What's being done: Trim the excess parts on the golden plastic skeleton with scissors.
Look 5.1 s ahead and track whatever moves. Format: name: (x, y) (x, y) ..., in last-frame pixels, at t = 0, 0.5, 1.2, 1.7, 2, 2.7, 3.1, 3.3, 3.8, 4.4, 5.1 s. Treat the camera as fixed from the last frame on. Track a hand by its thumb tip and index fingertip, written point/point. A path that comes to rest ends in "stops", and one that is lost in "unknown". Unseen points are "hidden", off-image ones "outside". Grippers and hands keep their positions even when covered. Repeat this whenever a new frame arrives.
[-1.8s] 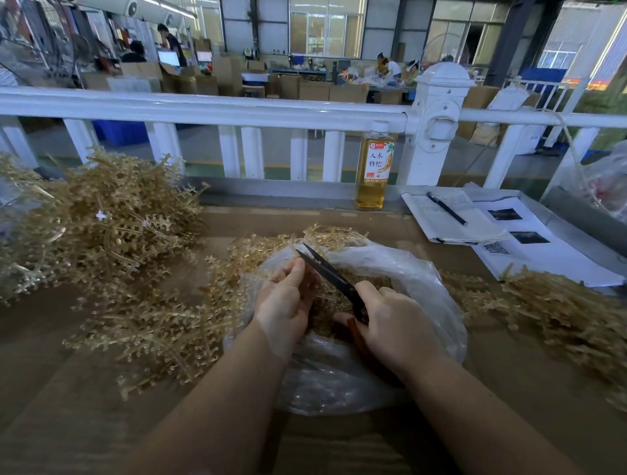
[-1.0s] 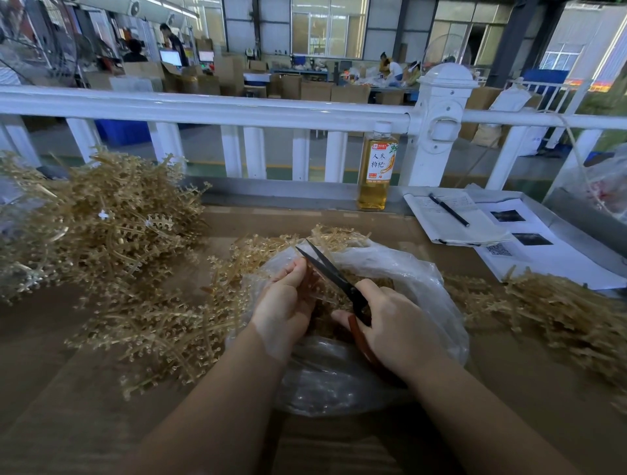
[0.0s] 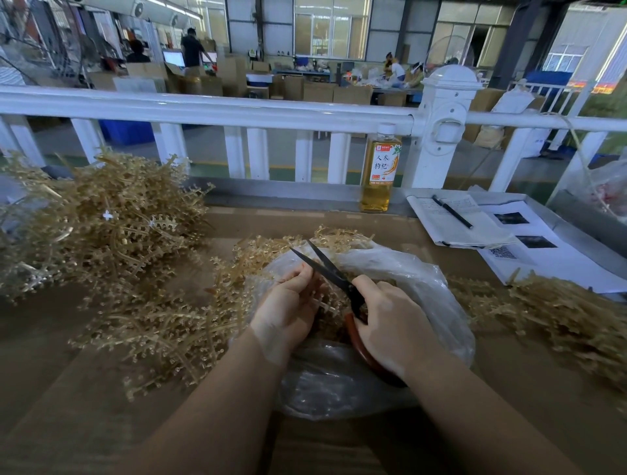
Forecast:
golden plastic sprig: (324, 286) (322, 288) (320, 291) (323, 289) (324, 289) (321, 289) (323, 288) (322, 287) (325, 283) (332, 282) (336, 273)
left hand: (315, 269)/(324, 265) (313, 271)/(323, 266) (308, 270)/(321, 267) (315, 270)/(324, 271) (316, 271)/(325, 272) (312, 271)/(320, 272) (316, 268)/(322, 270) (314, 268)/(320, 268) (315, 269)/(322, 270) (329, 281)/(338, 262) (326, 277)/(319, 261)
right hand: (345, 302)/(346, 283) (341, 304)/(342, 289) (336, 305)/(340, 287) (336, 298)/(343, 288) (336, 299)/(343, 289) (340, 298)/(342, 280) (339, 296)/(341, 286) (341, 294)/(342, 287) (343, 290)/(342, 287) (335, 291)/(343, 280) (346, 299)/(352, 280)

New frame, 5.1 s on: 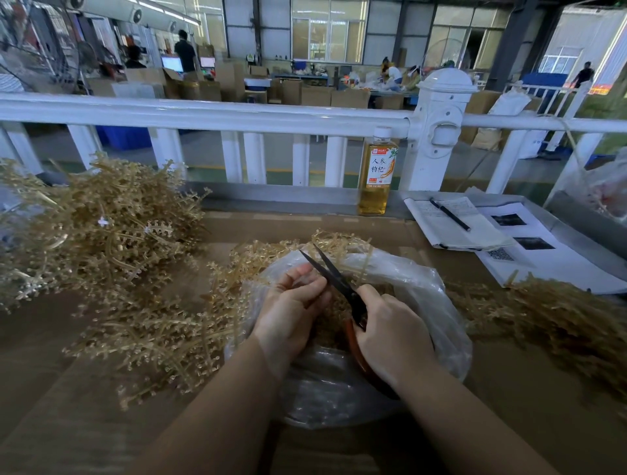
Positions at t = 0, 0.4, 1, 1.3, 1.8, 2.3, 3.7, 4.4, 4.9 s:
left hand: (323, 282)/(316, 266) (314, 278)/(309, 265) (314, 277)/(306, 269) (315, 280)/(305, 271) (320, 280)/(310, 268) (318, 282)/(314, 269) (321, 284)/(314, 276) (323, 284)/(312, 276) (316, 268)/(318, 268)
right hand: (343, 304)/(348, 284) (331, 309)/(347, 294) (327, 311)/(343, 296) (328, 312)/(346, 300) (329, 312)/(351, 304) (331, 313)/(354, 309) (328, 312)/(349, 302) (330, 312)/(355, 310) (334, 307)/(354, 301)

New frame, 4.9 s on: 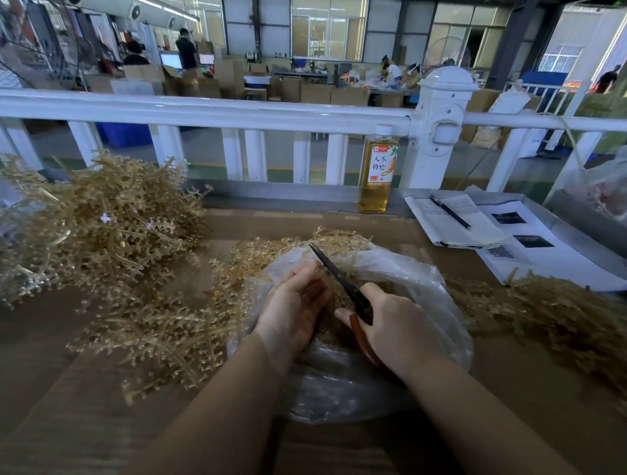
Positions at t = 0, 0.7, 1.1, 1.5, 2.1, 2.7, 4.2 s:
left hand: (318, 265)/(320, 265) (312, 270)/(319, 269) (314, 274)/(321, 270) (315, 272)/(321, 271) (307, 262)/(312, 265) (311, 271)/(315, 259) (305, 271)/(309, 265)
right hand: (336, 303)/(356, 298) (332, 307)/(346, 288) (332, 307)/(348, 288) (333, 304)/(348, 289) (330, 312)/(345, 297) (334, 313)/(348, 298) (334, 315)/(349, 298)

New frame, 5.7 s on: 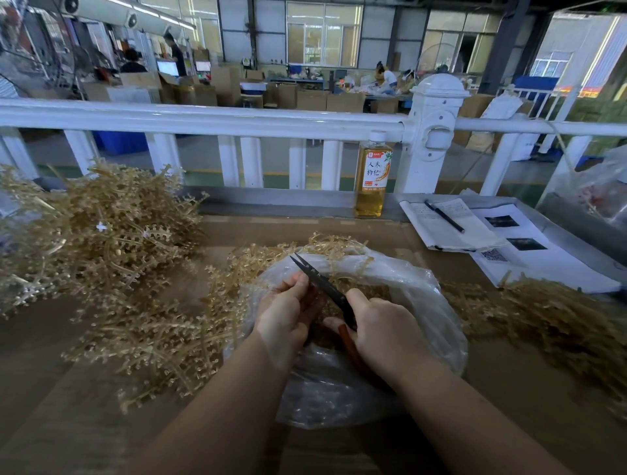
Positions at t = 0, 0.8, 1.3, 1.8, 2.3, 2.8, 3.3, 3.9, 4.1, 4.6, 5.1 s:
red-handled scissors: (346, 309) (358, 286) (345, 238) (373, 227) (389, 239) (392, 247) (401, 250) (403, 250) (403, 252) (392, 261) (359, 302)
golden plastic sprig: (321, 279) (319, 281) (324, 253) (345, 255) (340, 277) (344, 281) (343, 276) (342, 280) (342, 279) (338, 281) (324, 282)
left hand: (309, 279)/(308, 276) (303, 267)/(305, 265) (319, 234)/(329, 237) (309, 218)/(335, 228) (332, 258)/(332, 266) (336, 279)/(325, 261) (323, 289)/(310, 233) (326, 294)/(312, 261) (323, 287)/(305, 260) (320, 285)/(313, 279) (318, 292)/(305, 271)
right hand: (323, 312)/(345, 303) (336, 287)/(344, 277) (327, 247)/(332, 226) (355, 248)/(353, 228) (364, 262)/(366, 233) (362, 264)/(370, 239) (372, 270)/(378, 243) (371, 266)/(380, 242) (372, 269)/(381, 244) (362, 272)/(372, 257) (332, 304)/(345, 297)

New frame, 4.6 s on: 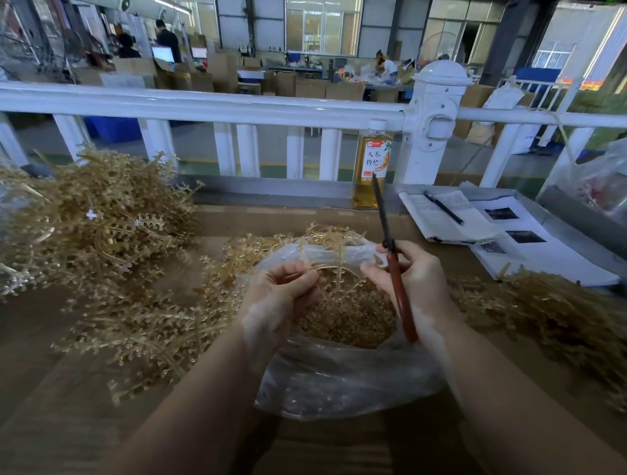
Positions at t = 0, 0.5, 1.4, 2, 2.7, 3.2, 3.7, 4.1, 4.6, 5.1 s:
red-handled scissors: (391, 253) (357, 294) (347, 300) stops
golden plastic sprig: (336, 272) (321, 273) (312, 270) (310, 270) (313, 271) (315, 271) (313, 268) (314, 268) (315, 270) (316, 272)
left hand: (318, 276)/(310, 270) (315, 283)/(302, 261) (307, 280)/(298, 253) (300, 272)/(290, 250) (309, 280)/(294, 259) (309, 279)/(294, 257) (300, 275)/(295, 263) (303, 279)/(294, 271) (306, 278)/(291, 276) (308, 277)/(295, 266)
right hand: (360, 264)/(371, 248) (329, 296)/(342, 288) (322, 310)/(337, 293) (321, 311)/(336, 290) (321, 310)/(338, 295) (323, 310)/(343, 300) (324, 312)/(341, 296) (323, 311)/(339, 291) (322, 310)/(340, 297) (324, 310)/(346, 300)

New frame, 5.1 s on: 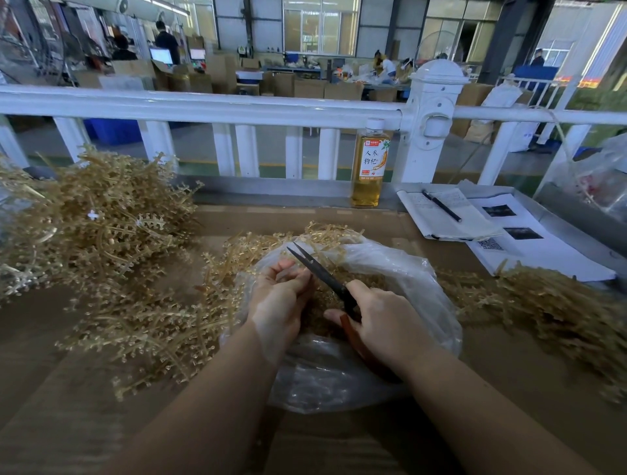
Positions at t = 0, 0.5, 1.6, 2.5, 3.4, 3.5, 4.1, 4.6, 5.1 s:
red-handled scissors: (348, 300) (351, 293) (345, 295) (346, 300) (346, 297) (346, 296) (345, 294) (344, 294) (354, 272)
golden plastic sprig: (315, 269) (319, 270) (313, 270) (310, 265) (316, 270) (317, 270) (318, 270) (318, 268) (316, 248)
left hand: (308, 275)/(294, 264) (310, 270)/(307, 263) (306, 272)/(304, 270) (300, 264)/(297, 257) (309, 272)/(302, 268) (308, 273)/(304, 266) (312, 272)/(306, 267) (314, 271)/(311, 265) (311, 245)/(295, 234)
right hand: (323, 306)/(344, 297) (326, 299)/(343, 286) (320, 302)/(338, 288) (323, 309)/(345, 302) (321, 301)/(338, 289) (320, 300)/(338, 289) (322, 297)/(335, 285) (318, 298)/(340, 288) (325, 274)/(339, 264)

